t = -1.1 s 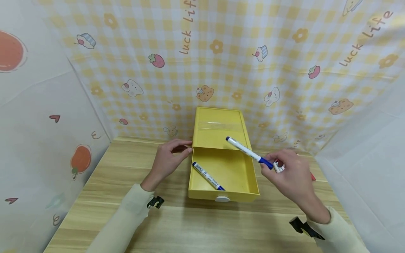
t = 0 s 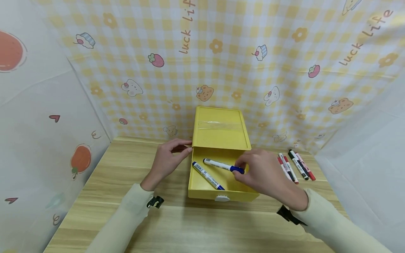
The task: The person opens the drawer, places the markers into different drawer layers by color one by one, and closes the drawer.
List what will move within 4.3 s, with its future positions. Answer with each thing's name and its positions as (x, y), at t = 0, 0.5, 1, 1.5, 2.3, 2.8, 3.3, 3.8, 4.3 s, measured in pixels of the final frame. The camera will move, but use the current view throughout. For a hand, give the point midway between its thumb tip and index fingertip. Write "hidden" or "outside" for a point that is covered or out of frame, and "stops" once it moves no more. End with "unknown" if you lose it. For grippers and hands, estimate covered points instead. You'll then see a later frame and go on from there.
white marker with blue cap: (223, 166) (219, 170) (214, 173) stops
yellow drawer with white tab handle: (223, 175) (223, 175) (223, 175) (223, 175) (223, 175) (223, 175) (223, 175) (223, 172) (223, 166)
right hand: (234, 173) (237, 180) (231, 188) (231, 187) (228, 186) (229, 203) (225, 201) (226, 194) (225, 183)

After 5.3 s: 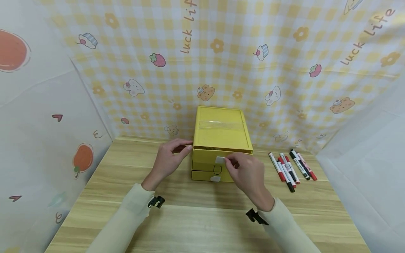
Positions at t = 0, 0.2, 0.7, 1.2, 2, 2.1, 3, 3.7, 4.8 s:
yellow drawer with black loop handle: (218, 167) (218, 167) (218, 167) (218, 167) (218, 166) (218, 166) (218, 172) (218, 179) (219, 187)
left hand: (190, 146) (190, 146) (190, 147) (190, 156) stops
right hand: (224, 160) (224, 158) (224, 156) (226, 167) (219, 173) (219, 174) (220, 187) (219, 201) (220, 224)

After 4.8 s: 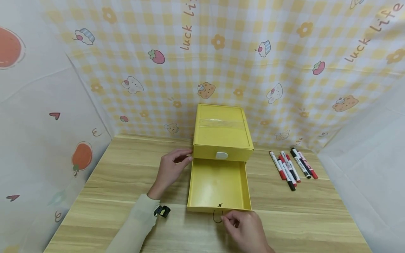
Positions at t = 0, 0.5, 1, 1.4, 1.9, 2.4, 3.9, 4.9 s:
right hand: (220, 224) (221, 224) (238, 203) (258, 175) (274, 168) (279, 171) stops

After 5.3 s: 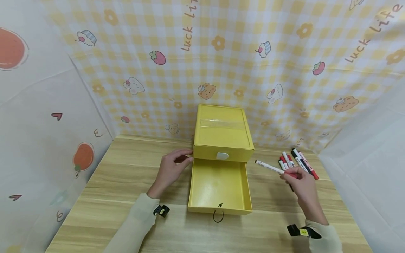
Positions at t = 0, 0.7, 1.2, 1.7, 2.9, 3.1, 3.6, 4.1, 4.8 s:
white marker with red cap: (275, 169) (270, 173) (254, 171) (230, 170) (209, 185) (208, 187) (207, 191) stops
right hand: (281, 174) (275, 177) (261, 175) (237, 175) (217, 193) (215, 196) (220, 193) (238, 178) (274, 169)

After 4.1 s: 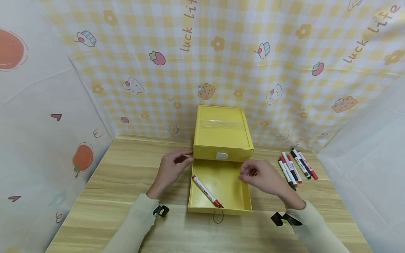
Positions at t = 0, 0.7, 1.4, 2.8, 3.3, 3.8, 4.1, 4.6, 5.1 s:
red-capped marker with pink label: (289, 171) (289, 171) (289, 171) (284, 168) (284, 167) (281, 166) (278, 167) (272, 165) hidden
right hand: (238, 178) (273, 169) (291, 174) (287, 180) (287, 177) (285, 175) (282, 175) (278, 176) (278, 176)

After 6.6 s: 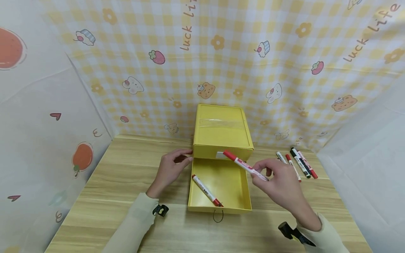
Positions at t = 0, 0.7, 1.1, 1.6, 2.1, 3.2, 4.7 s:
red-capped marker with pink label: (246, 166) (224, 168) (217, 173) (213, 179) (212, 182) (210, 187) (210, 187)
right hand: (253, 175) (230, 175) (223, 179) (221, 184) (217, 188) (221, 184) (295, 166)

